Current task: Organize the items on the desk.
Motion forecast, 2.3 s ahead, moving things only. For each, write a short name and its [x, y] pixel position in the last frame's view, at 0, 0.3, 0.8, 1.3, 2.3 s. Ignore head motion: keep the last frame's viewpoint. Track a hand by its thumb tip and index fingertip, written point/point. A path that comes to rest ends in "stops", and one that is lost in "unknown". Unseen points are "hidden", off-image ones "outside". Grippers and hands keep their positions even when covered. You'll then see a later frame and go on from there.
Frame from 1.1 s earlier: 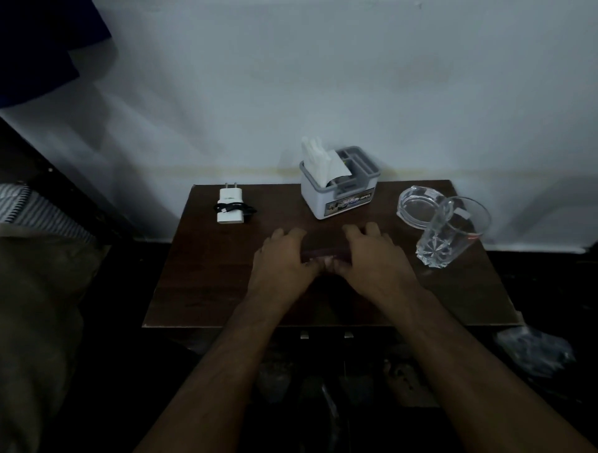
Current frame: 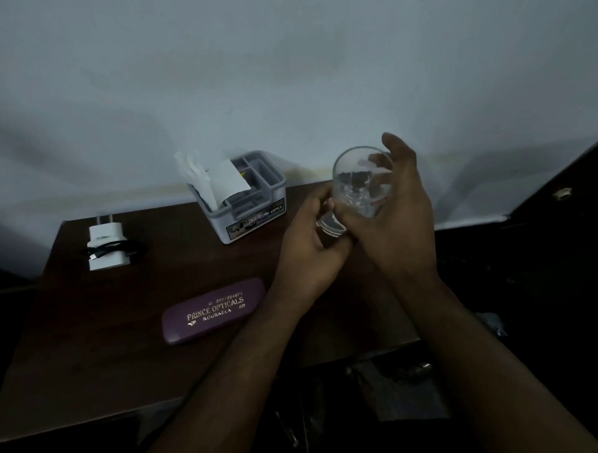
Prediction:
clear drinking glass: [361, 187] [349, 183] stops
left hand: [349, 234]/[338, 191] [345, 232]/[338, 188] [337, 235]/[332, 191] [343, 238]/[340, 201] [214, 237]/[208, 209]
right hand: [332, 205]/[386, 139] [323, 193]/[374, 139] [326, 219]/[370, 170] [338, 227]/[356, 198] [263, 231]/[265, 205]

